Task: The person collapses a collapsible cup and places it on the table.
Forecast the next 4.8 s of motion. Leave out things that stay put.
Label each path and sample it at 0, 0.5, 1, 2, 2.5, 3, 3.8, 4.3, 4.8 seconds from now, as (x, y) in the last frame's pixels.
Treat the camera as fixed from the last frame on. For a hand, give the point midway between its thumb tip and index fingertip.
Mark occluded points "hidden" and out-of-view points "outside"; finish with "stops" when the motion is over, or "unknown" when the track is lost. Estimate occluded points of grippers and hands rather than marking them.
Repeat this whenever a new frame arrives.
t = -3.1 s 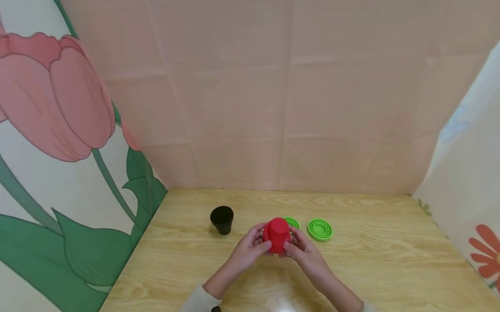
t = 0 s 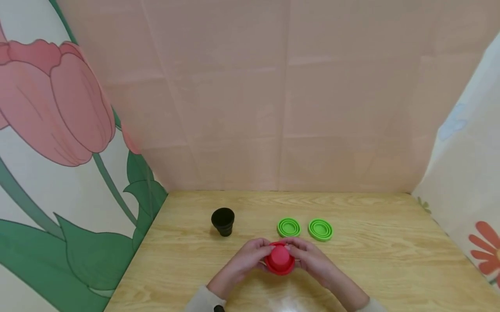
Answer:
red collapsible cup: (280, 259) (280, 263) (280, 255) (279, 247) (280, 246) (281, 246) (279, 244) (283, 258) (283, 247)
left hand: (285, 249) (285, 253) (284, 246) (282, 240) (284, 240) (285, 241) (283, 237) (286, 243) (284, 245)
right hand: (291, 246) (291, 252) (292, 245) (294, 239) (294, 239) (294, 240) (295, 238) (296, 245) (305, 245)

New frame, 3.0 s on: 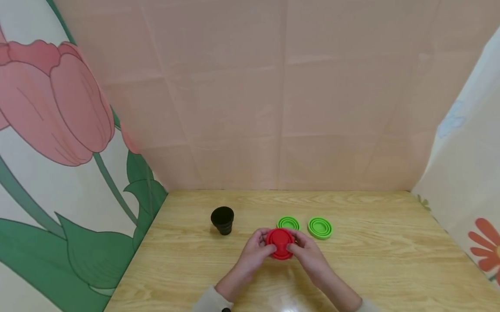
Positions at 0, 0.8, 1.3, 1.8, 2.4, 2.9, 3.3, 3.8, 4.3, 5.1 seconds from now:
red collapsible cup: (280, 244) (278, 242) (282, 255) (283, 245) (285, 256) (287, 258) (285, 260) (284, 262) (283, 255) (280, 254)
left hand: (284, 239) (283, 235) (286, 241) (283, 243) (290, 244) (293, 245) (291, 248) (290, 251) (288, 242) (280, 245)
right hand: (294, 238) (294, 236) (295, 243) (305, 243) (299, 249) (298, 248) (296, 250) (294, 253) (295, 247) (296, 247)

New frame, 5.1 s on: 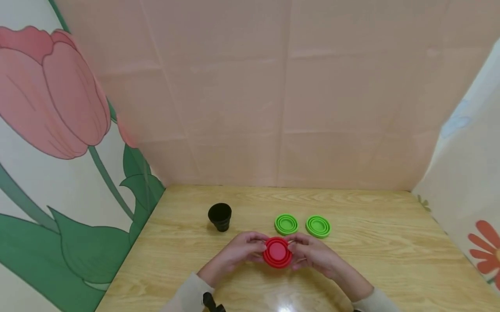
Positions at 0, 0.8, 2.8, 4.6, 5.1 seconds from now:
red collapsible cup: (277, 252) (280, 250) (262, 231) (252, 223) (252, 223)
left hand: (278, 243) (280, 245) (261, 228) (246, 233) (227, 224)

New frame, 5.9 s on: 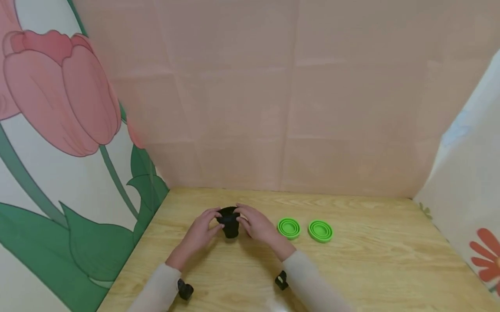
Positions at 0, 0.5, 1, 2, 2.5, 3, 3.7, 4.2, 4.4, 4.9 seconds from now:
black collapsible cup: (229, 222) (248, 240) (272, 245) (277, 239) (276, 236) (278, 249) (278, 243) (279, 259) stops
left hand: (232, 222) (253, 231) (275, 241) (282, 237) (281, 234) (280, 238) (276, 243) (285, 249) stops
right hand: (245, 216) (264, 232) (286, 240) (293, 237) (292, 238) (292, 241) (294, 237) (290, 244) stops

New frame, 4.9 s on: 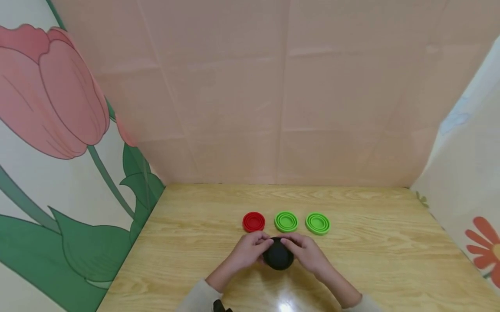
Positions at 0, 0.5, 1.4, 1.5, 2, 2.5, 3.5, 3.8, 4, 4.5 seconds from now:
black collapsible cup: (278, 253) (275, 249) (276, 256) (276, 257) (278, 260) (279, 254) (275, 246) (276, 243) stops
right hand: (288, 239) (289, 236) (289, 244) (288, 247) (289, 254) (289, 243) (289, 240) (292, 237) stops

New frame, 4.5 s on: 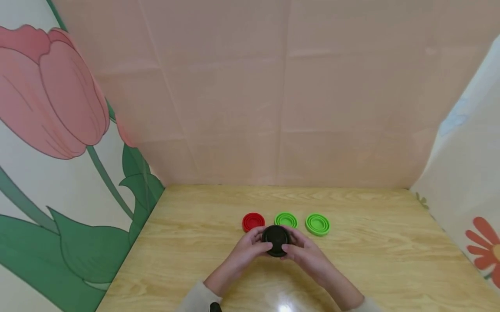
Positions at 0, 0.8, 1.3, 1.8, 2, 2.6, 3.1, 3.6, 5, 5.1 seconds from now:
black collapsible cup: (276, 241) (276, 241) (280, 250) (275, 233) (276, 236) (276, 255) (281, 258) (279, 260) (276, 251) (275, 252)
left hand: (280, 236) (282, 235) (280, 240) (274, 232) (277, 235) (280, 242) (289, 249) (286, 252) (278, 242) (277, 243)
right hand: (290, 236) (290, 237) (292, 242) (293, 236) (292, 236) (288, 242) (292, 244) (288, 247) (292, 243) (291, 243)

